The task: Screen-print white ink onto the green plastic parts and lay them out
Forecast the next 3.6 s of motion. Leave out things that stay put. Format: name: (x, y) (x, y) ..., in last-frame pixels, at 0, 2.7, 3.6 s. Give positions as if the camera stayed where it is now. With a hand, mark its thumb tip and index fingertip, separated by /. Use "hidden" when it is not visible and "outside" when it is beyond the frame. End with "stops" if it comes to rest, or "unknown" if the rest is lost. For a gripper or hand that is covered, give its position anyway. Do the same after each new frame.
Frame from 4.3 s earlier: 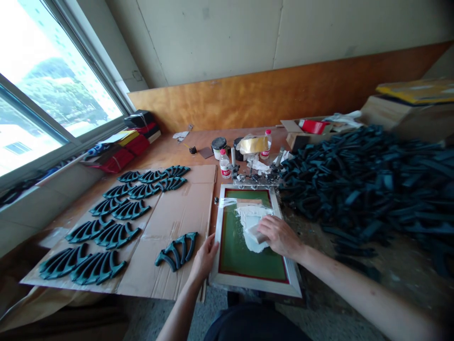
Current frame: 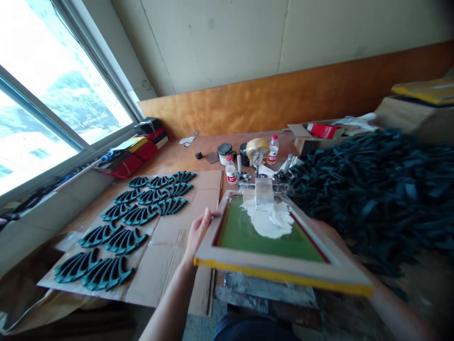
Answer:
screen printing frame with green mesh: (266, 232) (249, 178) (263, 247)
left hand: (210, 211)/(221, 217) (204, 244)/(203, 251) (217, 232)/(221, 229)
right hand: (302, 222)/(298, 219) (363, 268)/(349, 262) unknown

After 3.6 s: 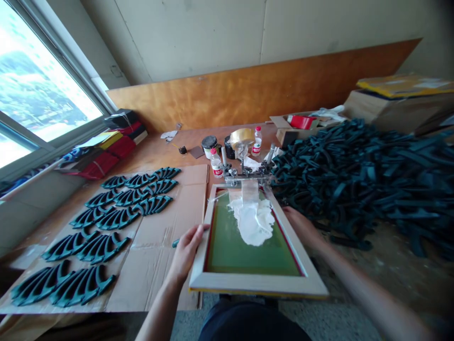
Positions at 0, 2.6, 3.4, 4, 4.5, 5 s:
screen printing frame with green mesh: (250, 235) (244, 169) (251, 229) (246, 236) (247, 236) (254, 212)
small squeegee: (250, 190) (250, 190) (250, 190) (251, 238) (256, 253) (247, 188)

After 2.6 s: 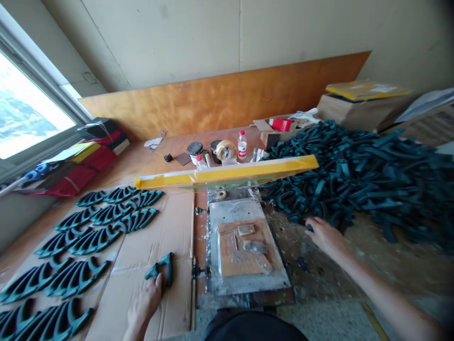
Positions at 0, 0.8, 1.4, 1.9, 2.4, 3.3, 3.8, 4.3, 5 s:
screen printing frame with green mesh: (231, 174) (240, 237) (237, 245) (236, 245) (242, 218) (229, 176) (229, 176) (236, 248) (234, 248)
small squeegee: (231, 197) (231, 197) (237, 251) (241, 267) (226, 200) (226, 200) (226, 200) (226, 200) (244, 248)
green plastic handle part: (311, 227) hidden hidden hidden hidden (134, 293) (141, 295) stops
green plastic handle part: hidden hidden hidden hidden hidden (303, 220) (251, 237) hidden hidden

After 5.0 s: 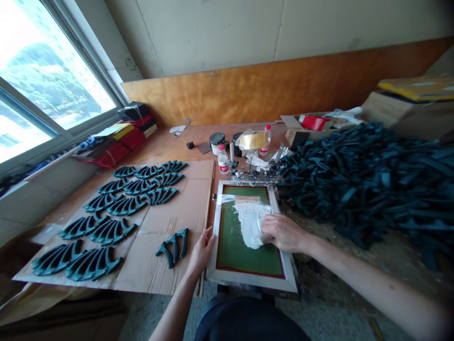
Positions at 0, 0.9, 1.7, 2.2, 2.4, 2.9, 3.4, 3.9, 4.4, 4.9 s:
screen printing frame with green mesh: (250, 233) (269, 162) (264, 162) (264, 162) (268, 162) (250, 231) (250, 231) (250, 232) (254, 232) (261, 169)
small squeegee: (265, 230) hidden hidden hidden hidden (253, 199) (257, 222) (257, 237) (256, 188) hidden
green plastic handle part: hidden (261, 230) (206, 244) (158, 256) stops
left hand: (214, 235)/(213, 229) (196, 169)/(208, 173) unknown
right hand: (267, 236)/(266, 241) (271, 219)/(277, 220) (312, 199)/(300, 194) (271, 225)/(262, 222) (261, 234)/(252, 229) (263, 204)/(262, 187) (265, 226)/(262, 228) (266, 237)/(257, 237) (268, 181)/(270, 165) (265, 227)/(269, 232)

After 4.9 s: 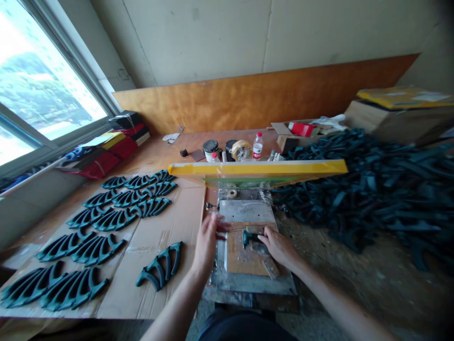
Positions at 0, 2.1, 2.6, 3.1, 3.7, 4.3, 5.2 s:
screen printing frame with green mesh: (255, 173) (255, 173) (255, 173) (249, 242) (246, 243) (249, 245) (248, 173)
small squeegee: hidden hidden hidden (250, 198) (261, 246) (246, 202) hidden
green plastic handle part: hidden hidden (251, 241) hidden hidden hidden (196, 244)
left hand: (218, 215)/(225, 219) (151, 240)/(147, 231) (183, 204)/(188, 197) (199, 231)/(204, 227) (210, 246)/(209, 236) (205, 239)/(205, 230) (210, 248)/(216, 259)

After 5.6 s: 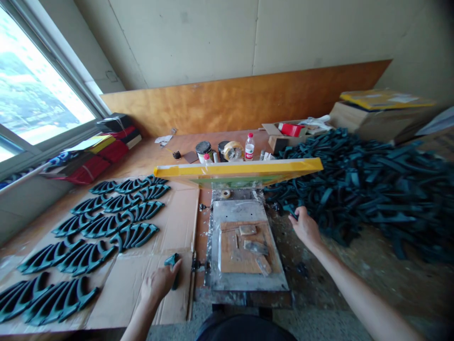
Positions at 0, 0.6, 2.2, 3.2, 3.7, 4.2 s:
screen printing frame with green mesh: (240, 173) (242, 233) (250, 203) (235, 175) (245, 171) hidden
green plastic handle part: (292, 212) hidden (242, 240) hidden hidden (158, 275)
left hand: (180, 263)/(177, 269) (180, 227)/(193, 227) (175, 201)/(188, 201) unknown

